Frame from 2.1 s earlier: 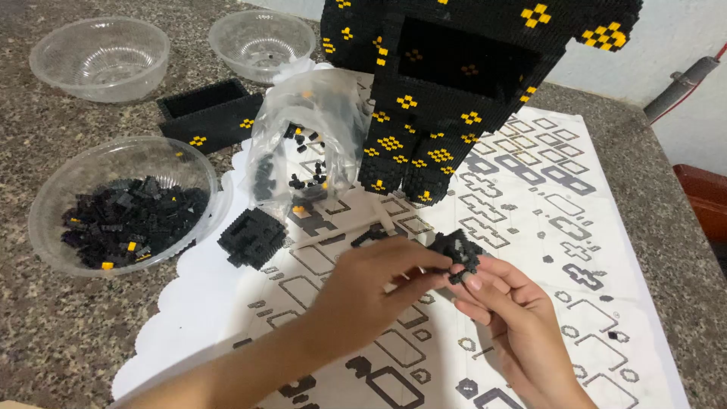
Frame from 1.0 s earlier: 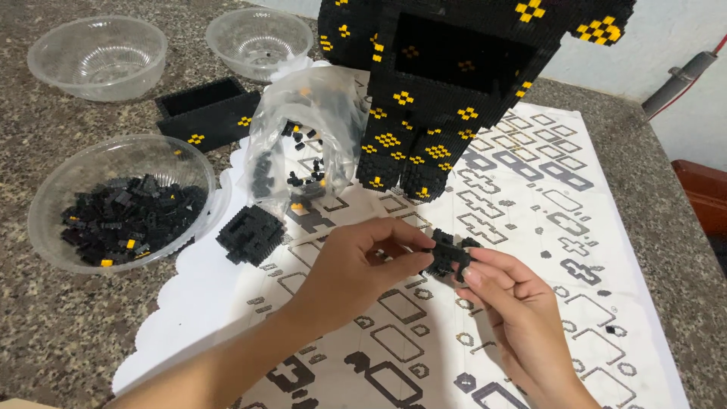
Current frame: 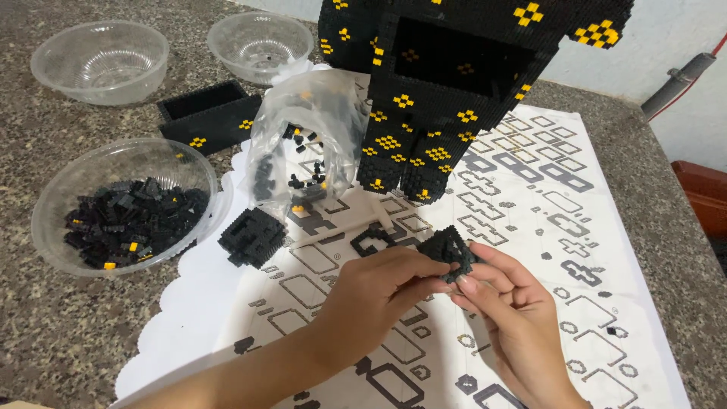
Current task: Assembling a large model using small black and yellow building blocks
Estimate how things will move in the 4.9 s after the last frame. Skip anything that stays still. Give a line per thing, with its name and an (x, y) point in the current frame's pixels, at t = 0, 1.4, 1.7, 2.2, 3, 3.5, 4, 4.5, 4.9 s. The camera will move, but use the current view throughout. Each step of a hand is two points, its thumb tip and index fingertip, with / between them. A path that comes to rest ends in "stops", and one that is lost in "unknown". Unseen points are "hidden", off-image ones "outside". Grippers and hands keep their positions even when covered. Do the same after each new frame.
small black brick frame assembly: (457, 259) (457, 259) (457, 259) (454, 259) (454, 261) (451, 262) (405, 312) (401, 322) (409, 319)
small white plastic hammer: (348, 227) (348, 227) (348, 227) (348, 227) (348, 227) (348, 227) (355, 225) (360, 224) (395, 262)
left hand: (441, 286)/(446, 270) (437, 284)/(448, 266) (436, 283)/(449, 264) (437, 284)/(449, 266) (432, 285)/(447, 270) (428, 288)/(448, 273) (411, 233)/(402, 229) (323, 242)/(347, 219) (387, 256)/(376, 275)
right hand: (468, 284)/(471, 247) (469, 282)/(468, 251) (467, 283)/(467, 252) (465, 283)/(465, 253) (464, 285)/(462, 251) (463, 287)/(461, 257) (443, 315)/(413, 283) (413, 322)/(399, 295) (423, 313)/(416, 285)

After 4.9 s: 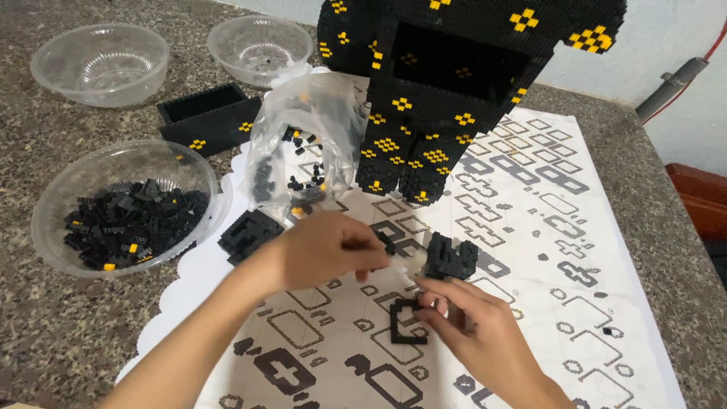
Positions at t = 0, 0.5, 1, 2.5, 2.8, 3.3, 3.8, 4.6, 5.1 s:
small black brick frame assembly: (409, 322) (408, 323) (408, 321) (406, 320) (405, 321) (410, 331) (404, 326) (429, 288) (427, 297)
small white plastic hammer: (395, 265) (418, 302) (428, 292) (392, 281) (408, 293) (394, 308) (379, 218) (379, 225) (379, 225)
left hand: (387, 259)/(376, 277) (401, 297)/(401, 306) (409, 286)/(422, 287) (386, 273)/(350, 290) (398, 288)/(381, 305) (384, 302)/(368, 315) (354, 224)/(368, 214) (415, 281)/(418, 280) (412, 286)/(418, 280)
right hand: (423, 315)/(416, 287) (429, 316)/(420, 279) (429, 313)/(419, 279) (428, 314)/(417, 275) (425, 318)/(418, 274) (421, 321)/(413, 273) (422, 318)/(413, 275) (458, 288)/(454, 258) (452, 293)/(440, 277)

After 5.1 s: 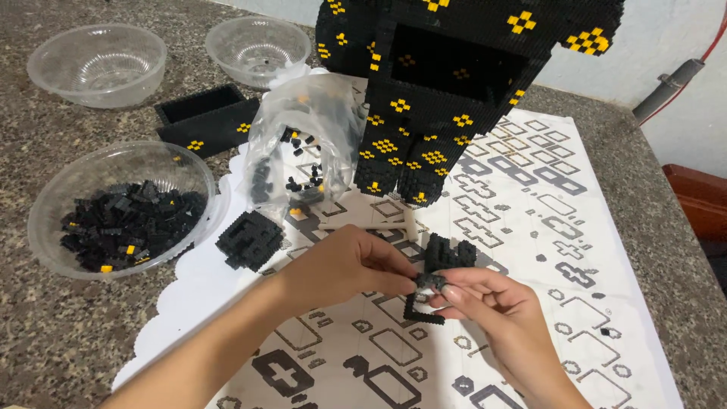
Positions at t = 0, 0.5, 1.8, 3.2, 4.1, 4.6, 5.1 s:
small black brick frame assembly: (426, 298) (452, 269) (453, 275) (456, 268) stops
left hand: (411, 287)/(417, 281) (375, 199)/(382, 206) (272, 186)/(299, 171) (354, 189)/(359, 170) (435, 272)/(437, 266) (436, 277)/(443, 267) (436, 280)/(440, 269)
right hand: (451, 294)/(439, 277) (484, 272)/(475, 246) (475, 281)/(457, 252) (461, 286)/(453, 272) (460, 288)/(457, 278) (455, 290)/(457, 281) (455, 291)/(457, 281)

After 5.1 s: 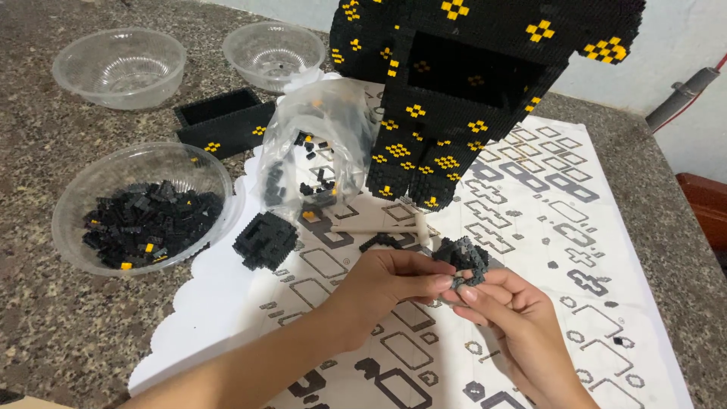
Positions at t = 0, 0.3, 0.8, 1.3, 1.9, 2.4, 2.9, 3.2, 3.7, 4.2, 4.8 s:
small black brick frame assembly: (467, 270) (466, 270) (466, 271) (468, 272) (417, 306) (409, 307) (414, 315) (414, 315) (413, 318) hidden hidden
small white plastic hammer: (386, 228) (386, 228) (386, 228) (386, 228) (405, 230) (403, 233) (423, 260) (437, 288) (445, 315) (447, 326) (441, 335)
left hand: (449, 283)/(452, 272) (448, 280)/(452, 272) (448, 282)/(452, 274) (449, 284)/(452, 273) (396, 238)/(400, 225) (401, 235)/(401, 238) (416, 259)/(406, 269) (430, 282)/(423, 291) (442, 314)/(429, 319) (444, 326)/(421, 332) (435, 336)/(421, 336)
right hand: (466, 294)/(468, 285) (465, 296)/(470, 285) (464, 300)/(461, 278) (463, 299)/(460, 274) (436, 316)/(422, 290) (436, 319)/(422, 292) (450, 325)/(424, 297) (438, 321)/(429, 310) (453, 326)/(430, 293) (459, 327)/(433, 292) (453, 325)/(430, 289)

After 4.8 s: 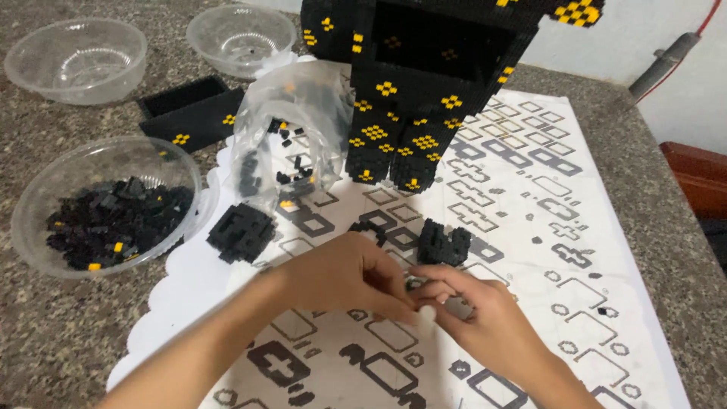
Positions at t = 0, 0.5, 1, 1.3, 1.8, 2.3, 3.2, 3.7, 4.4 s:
small black brick frame assembly: hidden hidden hidden hidden (399, 296) (398, 291) (401, 289) (406, 289) (438, 267)
small white plastic hammer: (423, 318) (430, 311) (421, 305) (431, 315) (384, 218) (375, 203) (358, 217) stops
left hand: (415, 320)/(401, 320) (422, 314)/(406, 316) (428, 309)/(386, 311) (425, 313)/(407, 320) (383, 213)/(384, 222) (361, 214)/(377, 200) (307, 182)/(309, 170) (293, 166)/(285, 182) (375, 207)/(393, 197)
right hand: (438, 307)/(413, 272) (441, 305)/(416, 272) (437, 306)/(417, 273) (446, 307)/(417, 272) (430, 299)/(414, 271) (405, 313)/(405, 272) (408, 311)/(405, 277) (415, 308)/(409, 276) (447, 283)/(441, 261)

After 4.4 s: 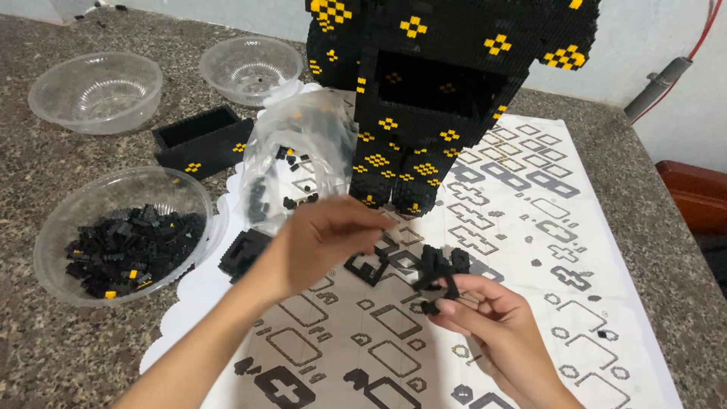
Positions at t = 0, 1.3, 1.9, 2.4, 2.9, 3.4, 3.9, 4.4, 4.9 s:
small black brick frame assembly: (437, 291) (435, 297) (430, 304) (431, 304) (429, 305) (430, 304) (430, 304) (429, 305) (432, 296)
left hand: (376, 236)/(393, 226) (424, 290)/(433, 277) (418, 291)/(425, 283) (417, 288)/(425, 285) (419, 291)/(418, 295) (420, 290)/(419, 295) (418, 288)/(419, 294) (417, 293)/(415, 297) (423, 297)/(427, 267)
right hand: (446, 307)/(440, 284) (435, 310)/(420, 276) (444, 300)/(425, 293) (443, 299)/(431, 298) (443, 304)/(429, 301) (442, 306)/(435, 304) (440, 303)/(430, 305) (440, 304)/(430, 304) (451, 295)/(440, 296)

